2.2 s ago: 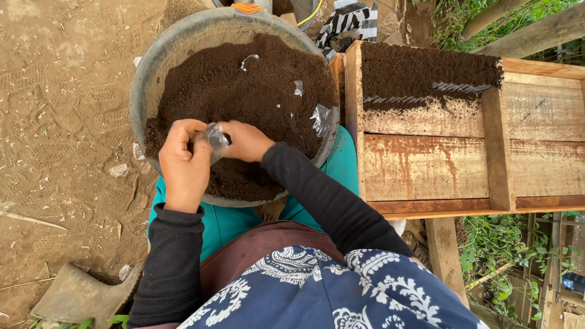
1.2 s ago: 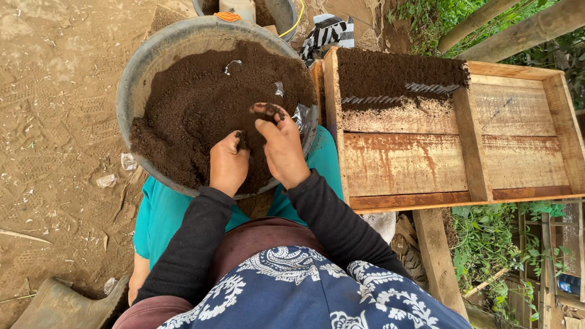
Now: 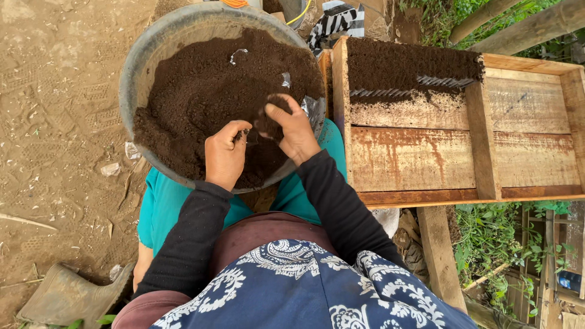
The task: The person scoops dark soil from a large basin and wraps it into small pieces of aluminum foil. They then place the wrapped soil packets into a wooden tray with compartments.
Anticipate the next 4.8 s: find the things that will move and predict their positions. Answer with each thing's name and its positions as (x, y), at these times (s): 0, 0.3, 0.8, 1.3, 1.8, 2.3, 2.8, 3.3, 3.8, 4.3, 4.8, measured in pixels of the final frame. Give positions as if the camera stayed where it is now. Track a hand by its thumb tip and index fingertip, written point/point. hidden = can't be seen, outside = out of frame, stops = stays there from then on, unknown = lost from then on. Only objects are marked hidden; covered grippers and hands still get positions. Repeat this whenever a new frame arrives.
small silvery plastic bag: (245, 137) (249, 140) (246, 139) (225, 143) (240, 140) (240, 136) (409, 89) (423, 80) hidden hidden hidden
stack of silvery plastic bags: (314, 111) (314, 111) (314, 111) (314, 111) (314, 111) (314, 111) (314, 111) (314, 111) (314, 111) (267, 97) hidden
left hand: (240, 135)/(249, 127) (243, 144)/(247, 131) (233, 129)/(237, 119) (215, 117)/(230, 126) (209, 124)/(230, 131) (206, 118)/(227, 121) (234, 117)/(241, 123) (242, 115)/(242, 123) (238, 119)/(241, 124) (205, 132)/(216, 140) (203, 133)/(215, 141)
right hand: (266, 104)/(271, 95) (266, 110)/(262, 92) (258, 146)/(251, 144) (243, 127)/(252, 114) (256, 95)/(264, 83) (243, 119)/(259, 102) (403, 91)/(411, 94) (421, 78)/(428, 82) (388, 62)/(385, 60) (272, 91)/(273, 91) (291, 96)/(290, 96)

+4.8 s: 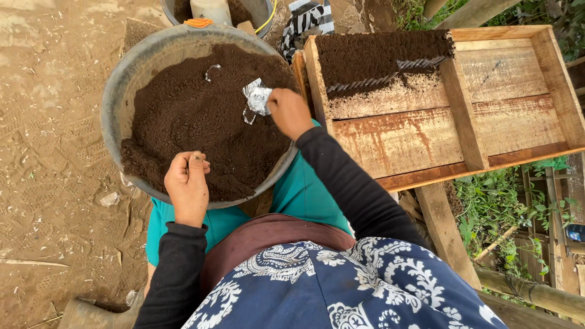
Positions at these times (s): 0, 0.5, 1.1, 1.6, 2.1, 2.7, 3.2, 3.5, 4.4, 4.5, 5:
small silvery plastic bag: (262, 105) (266, 121) (240, 162) (234, 172) (186, 157) (237, 155) (232, 148) (237, 155) (209, 158) (211, 154) (217, 154)
left hand: (190, 155)/(203, 160) (203, 162)/(215, 166) (247, 164)/(251, 173) (228, 164)/(231, 161) (161, 149)/(171, 141) (231, 159)/(237, 158) (228, 155)/(237, 146) (230, 152)/(234, 139) (182, 139)/(200, 144) (174, 137)/(205, 143) (184, 144)/(209, 141)
right hand: (270, 104)/(270, 104) (273, 119)/(273, 122) (245, 174)/(245, 170) (237, 169)/(234, 170) (194, 165)/(193, 142) (228, 111)/(225, 97) (245, 141)/(234, 131) (244, 159)/(240, 155) (236, 137)/(247, 124) (242, 116)/(243, 105) (213, 119)/(211, 103)

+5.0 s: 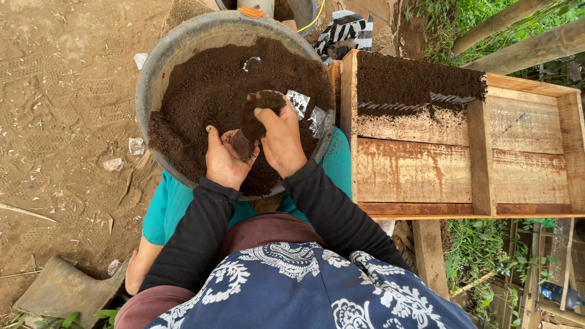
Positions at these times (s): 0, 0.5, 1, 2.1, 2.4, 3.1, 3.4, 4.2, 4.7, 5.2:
small silvery plastic bag: (242, 144) (224, 139) (242, 143) (451, 101) (432, 98) hidden hidden hidden hidden hidden
small silvery plastic bag: hidden hidden hidden hidden hidden hidden (298, 118) (278, 151) (268, 147) (229, 127)
small silvery plastic bag: hidden hidden hidden hidden hidden hidden hidden (301, 133) (286, 132) (286, 132)
left hand: (213, 128)/(237, 129) (205, 119)/(225, 134) (212, 121)/(235, 135) (243, 124)/(242, 132) (239, 128)/(242, 131) (212, 130)/(220, 134) (226, 133)/(234, 136) (275, 149)/(272, 161) (261, 144)/(264, 150) (210, 127)/(218, 113)
right hand: (255, 111)/(256, 95) (258, 126)/(248, 119) (262, 113)/(265, 103) (452, 101)/(455, 102) (429, 92)/(429, 94) (271, 117)/(283, 112) (308, 113)/(308, 115) (311, 130)/(313, 111) (267, 157)/(269, 136) (219, 172)/(220, 166)

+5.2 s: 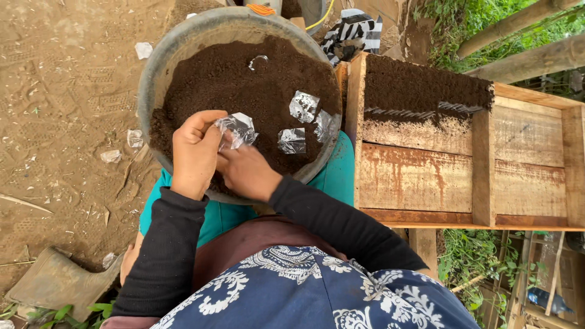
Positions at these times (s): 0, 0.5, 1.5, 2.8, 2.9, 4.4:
small silvery plastic bag: (236, 131) (231, 137) (258, 143) (248, 145) (245, 145) (264, 131)
left hand: (216, 130)/(226, 117) (212, 130)/(221, 126) (260, 146)/(269, 151) (220, 123)/(239, 130) (219, 123)/(239, 130) (230, 113)/(260, 119)
right hand: (223, 174)/(224, 168) (241, 156)/(236, 142) (286, 142)/(278, 133) (271, 108)/(277, 95) (268, 109)/(273, 96) (261, 136)/(274, 121)

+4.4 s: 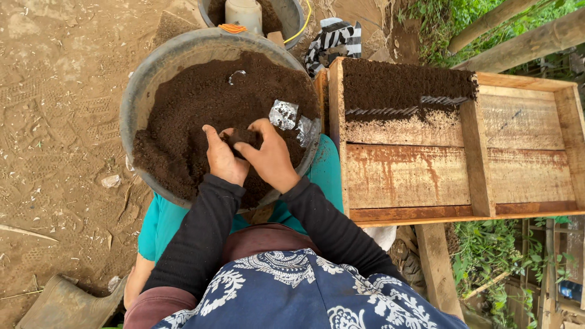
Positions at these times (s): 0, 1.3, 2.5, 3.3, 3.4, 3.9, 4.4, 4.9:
small silvery plastic bag: (241, 140) (425, 84) hidden hidden hidden hidden hidden hidden
small silvery plastic bag: (276, 150) (276, 150) (241, 145) (226, 145) (213, 141) (221, 147) (241, 148) (247, 152)
left hand: (207, 126)/(237, 129) (212, 140)/(215, 142) (233, 151)/(238, 158) (218, 144)/(223, 140) (203, 141)/(206, 132) (217, 141)/(222, 130) (242, 157)/(249, 148) (239, 149)/(251, 148)
right hand: (238, 145)/(249, 130) (424, 80)/(424, 77) (253, 137)/(254, 133) (234, 124)/(236, 113) (217, 118)/(229, 99) (250, 124)/(246, 118) (260, 135)/(259, 115) (257, 166)/(250, 157)

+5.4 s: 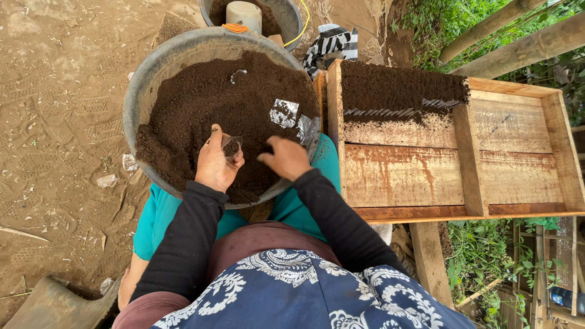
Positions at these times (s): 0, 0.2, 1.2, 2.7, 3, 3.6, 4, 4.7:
small silvery plastic bag: (232, 148) (230, 150) (226, 148) (317, 115) (357, 116) hidden hidden hidden
left hand: (216, 127)/(229, 140) (218, 125)/(225, 144) (209, 129)/(220, 136) (225, 137)/(230, 140) (220, 156)/(216, 161) (222, 160)/(216, 166) (228, 155)/(225, 161) (256, 146)/(258, 158)
right hand: (259, 159)/(266, 145) (234, 176)/(236, 158) (244, 146)/(226, 134) (311, 121)/(322, 110) (355, 118)/(361, 113) (293, 116)/(290, 115) (288, 117)/(291, 124) (286, 127)/(285, 121)

